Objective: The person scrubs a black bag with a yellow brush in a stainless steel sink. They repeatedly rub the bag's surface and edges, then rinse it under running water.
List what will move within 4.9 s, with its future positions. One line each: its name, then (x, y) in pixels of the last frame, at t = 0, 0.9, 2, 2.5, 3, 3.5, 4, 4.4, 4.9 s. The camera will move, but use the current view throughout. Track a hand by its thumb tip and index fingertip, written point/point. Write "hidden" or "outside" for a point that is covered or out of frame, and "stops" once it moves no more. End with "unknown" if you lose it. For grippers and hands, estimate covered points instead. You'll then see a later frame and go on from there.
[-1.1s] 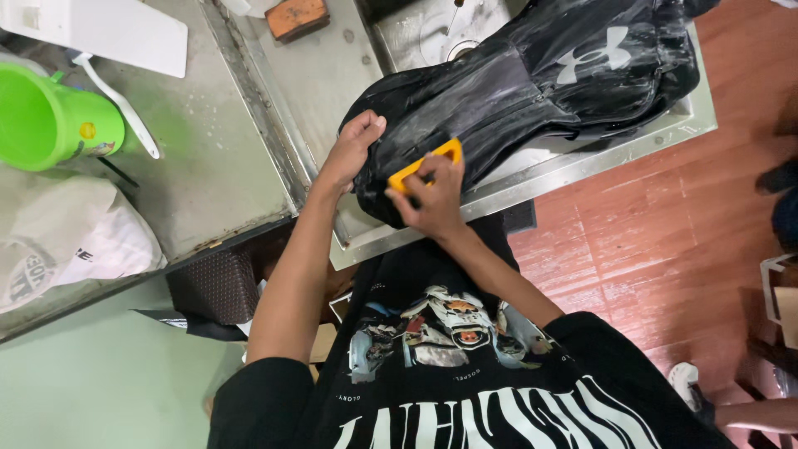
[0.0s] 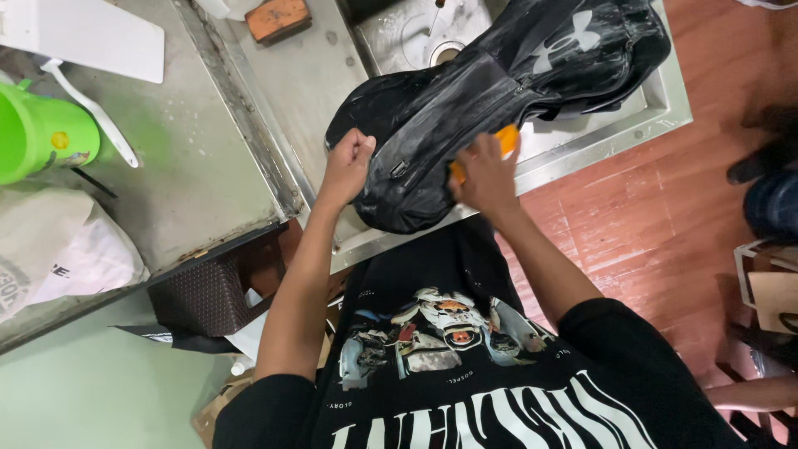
black duffel bag: (486, 110) (436, 113) outside (484, 19) (459, 37) (489, 34) (536, 48) (556, 35) (507, 57)
yellow scrub brush: (486, 152) (537, 97) (601, 54) (490, 63) (477, 71) outside (653, 67) (662, 74) (598, 62)
left hand: (371, 138)/(370, 155) (430, 213)/(420, 173) outside (425, 36)/(423, 45) (451, 52)/(437, 54) (440, 115)/(407, 125) (561, 119)/(546, 81) (533, 109)/(553, 44) (474, 123)/(482, 108)
right hand: (454, 183)/(458, 158) (503, 122)/(520, 107) (548, 92)/(567, 86) (461, 115)/(477, 96) (452, 121)/(466, 114) (559, 58)/(579, 48) (631, 107)/(643, 98) (639, 83)/(653, 84) (553, 80)/(566, 82)

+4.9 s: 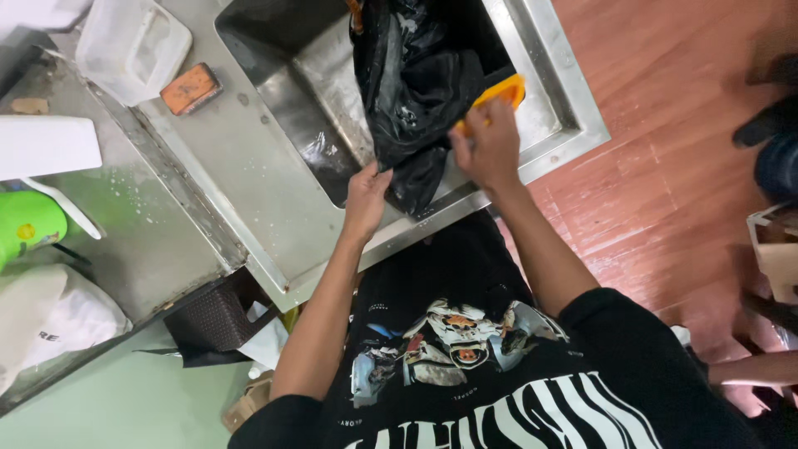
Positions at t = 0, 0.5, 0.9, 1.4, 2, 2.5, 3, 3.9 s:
black duffel bag: (414, 100) (403, 98) (386, 110) (364, 113) (384, 105) (384, 124) (346, 121) (354, 105)
yellow scrub brush: (493, 104) (381, 186) (387, 184) (371, 187) (389, 172) (432, 139) (459, 118) (511, 132)
left hand: (391, 168)/(399, 151) (351, 158)/(360, 150) (336, 173)/(344, 171) (309, 173)/(278, 126) (363, 218)/(327, 153) (353, 207)/(337, 160) (273, 189)/(231, 148) (352, 149)/(355, 146)
right hand: (450, 128)/(466, 125) (361, 229)/(372, 212) (370, 196)/(382, 184) (347, 221)/(361, 204) (347, 203)/(373, 197) (416, 133)/(435, 138) (447, 103)/(462, 117) (505, 135)/(498, 138)

